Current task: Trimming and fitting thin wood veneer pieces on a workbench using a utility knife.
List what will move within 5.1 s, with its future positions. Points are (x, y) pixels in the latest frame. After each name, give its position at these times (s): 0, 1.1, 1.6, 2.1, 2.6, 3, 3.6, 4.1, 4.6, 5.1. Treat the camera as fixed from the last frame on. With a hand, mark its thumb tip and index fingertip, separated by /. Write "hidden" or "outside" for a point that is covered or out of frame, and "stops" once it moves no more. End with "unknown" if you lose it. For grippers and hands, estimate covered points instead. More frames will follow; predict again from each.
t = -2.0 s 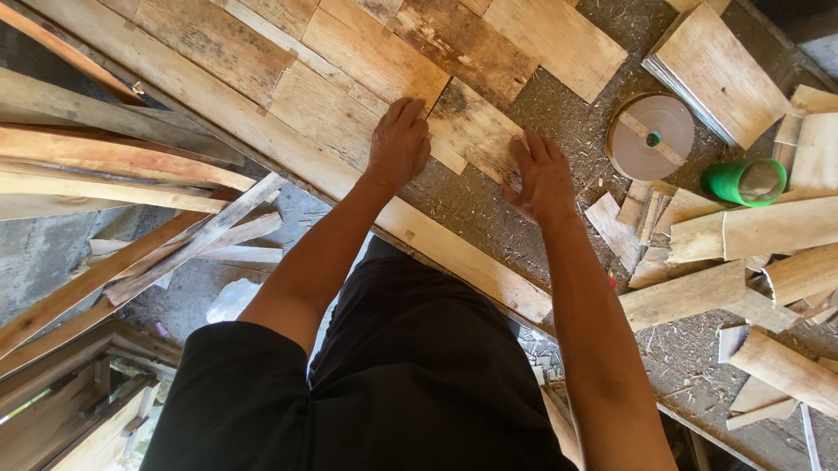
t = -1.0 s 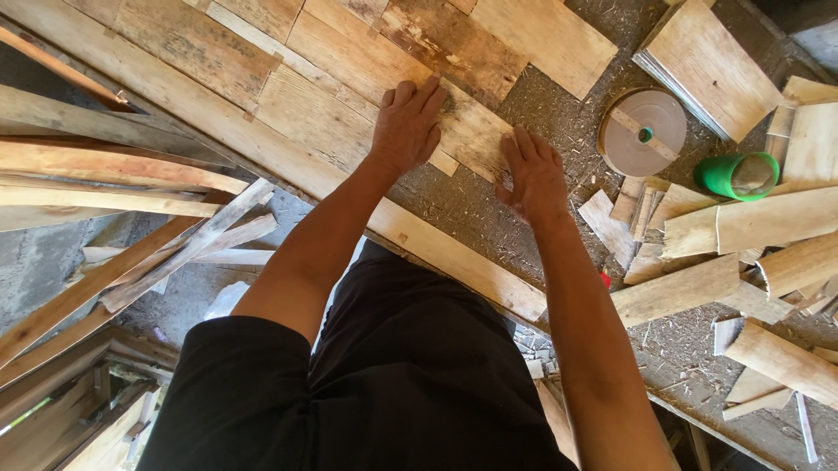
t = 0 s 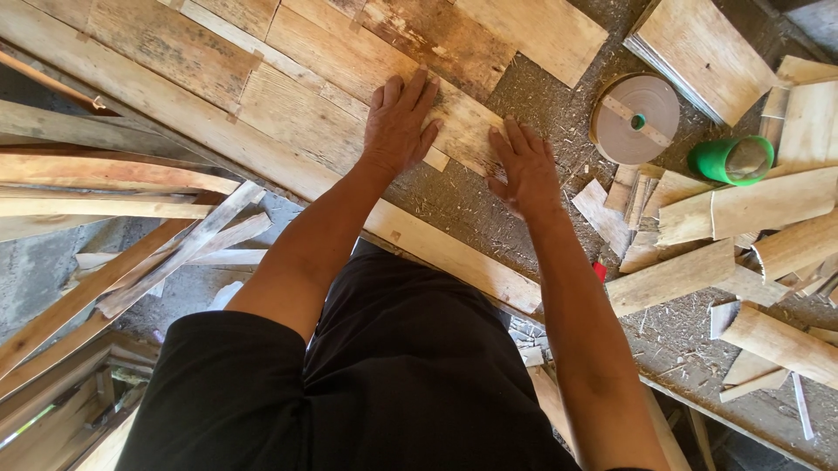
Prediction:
dark-speckled pale veneer piece: (462, 126) (462, 121) (467, 123) (458, 125) (429, 122) stops
red utility knife: (598, 272) (598, 272) (598, 272) (577, 269) (507, 185) (390, 89) (370, 65) (380, 68) (382, 67) (395, 71)
left hand: (438, 121)/(430, 78) (452, 126)/(436, 79) (477, 123)/(436, 73) (466, 121)/(435, 72) (455, 118)/(419, 79) (448, 116)/(416, 82) (441, 113)/(420, 86) (439, 111)/(413, 78) (442, 108)/(405, 75) (449, 111)/(403, 73)
right hand: (487, 185)/(492, 128) (494, 177)/(490, 127) (543, 229)/(556, 208) (570, 270)/(592, 259) (523, 189)/(524, 172) (439, 100)/(436, 80) (430, 90)/(423, 69) (430, 89)/(426, 72) (433, 87)/(427, 76) (445, 101)/(436, 77)

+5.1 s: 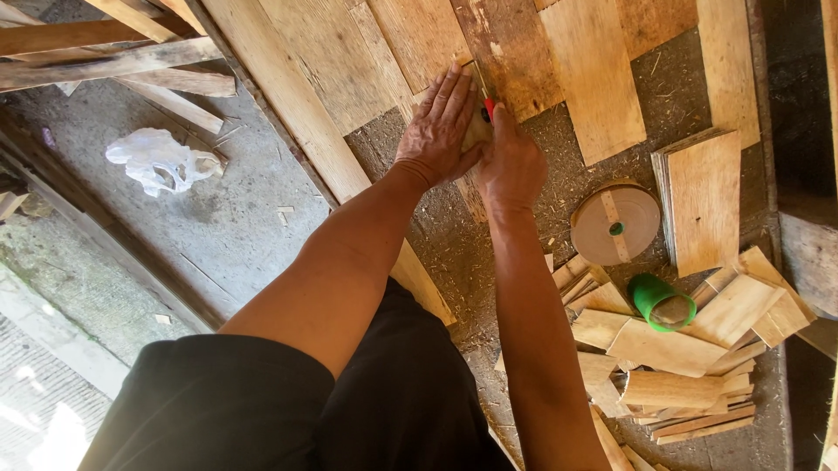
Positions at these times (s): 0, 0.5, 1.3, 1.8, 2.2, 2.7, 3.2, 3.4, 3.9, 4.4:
red utility knife: (490, 109) (493, 116) (495, 126) (499, 137) (501, 139) (503, 143) (506, 155) (511, 160) (512, 170) (519, 184)
left hand: (494, 144)/(473, 79) (492, 144)/(474, 81) (491, 142)/(472, 81) (493, 140)/(483, 78) (490, 139)/(492, 83) stops
right hand: (495, 131)/(500, 104) (495, 130)/(503, 112) (500, 141)/(507, 125) (503, 157)/(511, 138) (502, 163)/(513, 140) (505, 164)/(513, 144) (508, 174)/(518, 154) (509, 181)/(520, 160) (513, 186)/(523, 166) (522, 198)/(530, 178)

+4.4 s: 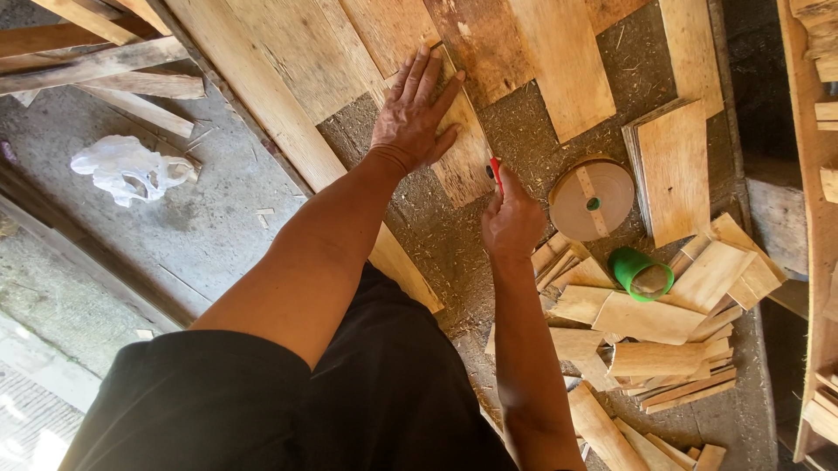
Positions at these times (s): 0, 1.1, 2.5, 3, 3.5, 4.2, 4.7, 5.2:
red utility knife: (495, 171) (515, 220) hidden (537, 251) stops
left hand: (461, 124)/(461, 69) (461, 125)/(460, 71) (462, 125)/(456, 70) (464, 125)/(455, 70) (462, 126)/(455, 70) (468, 124)/(457, 70) (428, 66)/(451, 41) (407, 92)/(426, 65)
right hand: (499, 186)/(505, 165) (513, 230)/(516, 219) (513, 177)/(544, 171) (459, 210)/(499, 170) (463, 208)/(494, 170) (463, 207)/(488, 174) (463, 203)/(489, 173) (467, 205)/(496, 174)

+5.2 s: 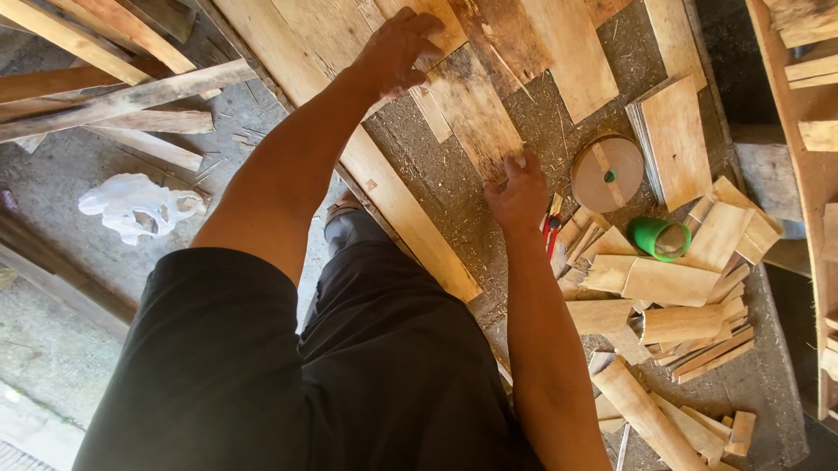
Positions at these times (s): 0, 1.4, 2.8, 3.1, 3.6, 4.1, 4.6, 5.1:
dark-speckled pale veneer piece: (474, 111) (482, 114) (491, 117) (491, 113) (490, 117) (505, 122) stops
thin veneer sliver: (513, 76) (513, 76) (513, 76) (513, 76) (541, 68) (609, 131) stops
left hand: (425, 86)/(441, 60) (432, 89)/(436, 79) (492, 94)/(502, 45) (493, 93)/(500, 44) (494, 93)/(503, 44) (499, 94)/(504, 50) (536, 101)/(560, 41) (537, 99)/(555, 43)
right hand: (487, 185)/(511, 154) (492, 185)/(515, 154) (497, 183)/(521, 154) (506, 158)/(520, 147) (540, 137)/(536, 102) (507, 148)/(575, 157) (509, 150)/(573, 159) (508, 152)/(568, 161)

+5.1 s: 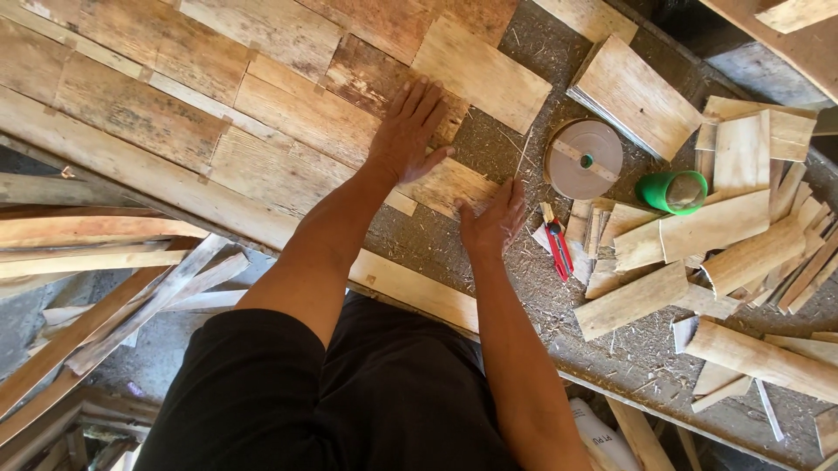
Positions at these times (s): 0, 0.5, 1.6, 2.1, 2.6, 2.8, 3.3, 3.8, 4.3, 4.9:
dark-speckled pale veneer piece: (445, 182) (401, 179) stops
red utility knife: (557, 243) (557, 243) (557, 243) (511, 252) (516, 248) (520, 249) (524, 250) (541, 287) (552, 223) (544, 209)
brown paper tape roll: (584, 161) (584, 161) (584, 161) (584, 161) (584, 161) (584, 161) (555, 176) (558, 188) (553, 183) (552, 177)
left hand: (453, 150)/(444, 95) (452, 138)/(451, 94) (421, 298)/(428, 265) (464, 211)/(466, 208) (494, 177)/(506, 166) (508, 176)/(511, 163) (509, 157)/(507, 152) (517, 180)/(516, 172) (508, 198)/(526, 179) (504, 207)/(526, 184)
right hand: (458, 201)/(517, 178) (496, 271)/(520, 254) (608, 385)/(630, 402) (502, 285)/(514, 261) (512, 271)/(521, 262) (518, 272)/(528, 266) (520, 274)/(530, 271) (529, 295)/(533, 278) (561, 239)/(562, 228) (560, 228)/(559, 212)

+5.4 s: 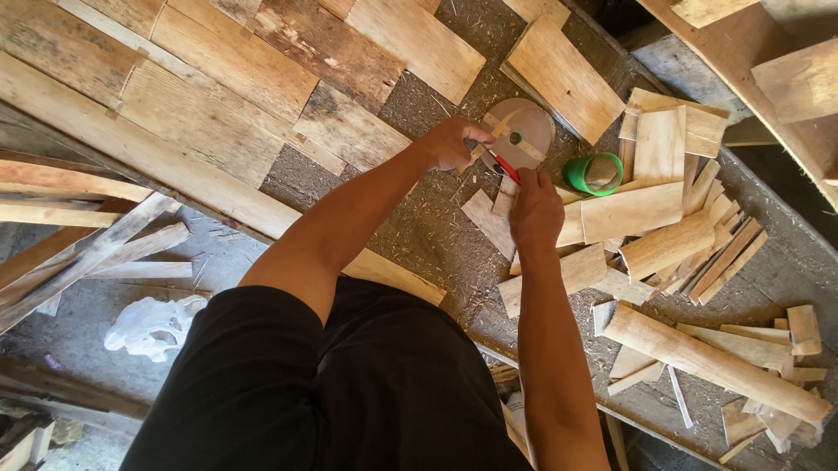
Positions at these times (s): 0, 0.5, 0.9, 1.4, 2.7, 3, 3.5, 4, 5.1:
red utility knife: (505, 166) (501, 168) (499, 170) (495, 241) (521, 295) stops
brown paper tape roll: (515, 137) (515, 137) (517, 138) (534, 170) stops
short strip of brown tape: hidden hidden (476, 156) (462, 159) (478, 275) (476, 278) (467, 277) (460, 280) (472, 267)
left hand: (470, 164)/(495, 140) (466, 163)/(490, 142) (461, 166)/(489, 144) (457, 168)/(470, 142) (477, 257)/(473, 265) (474, 261)/(468, 266) (457, 261)/(454, 264) (453, 273)/(449, 255) (465, 257)/(456, 244)
right hand: (522, 188)/(520, 172) (519, 185)/(515, 169) (520, 192)/(514, 173) (502, 251)/(504, 242) (481, 287)/(482, 288) (486, 292)/(484, 292) (479, 296)/(477, 299) (475, 294)/(470, 297) (493, 295)/(492, 288)

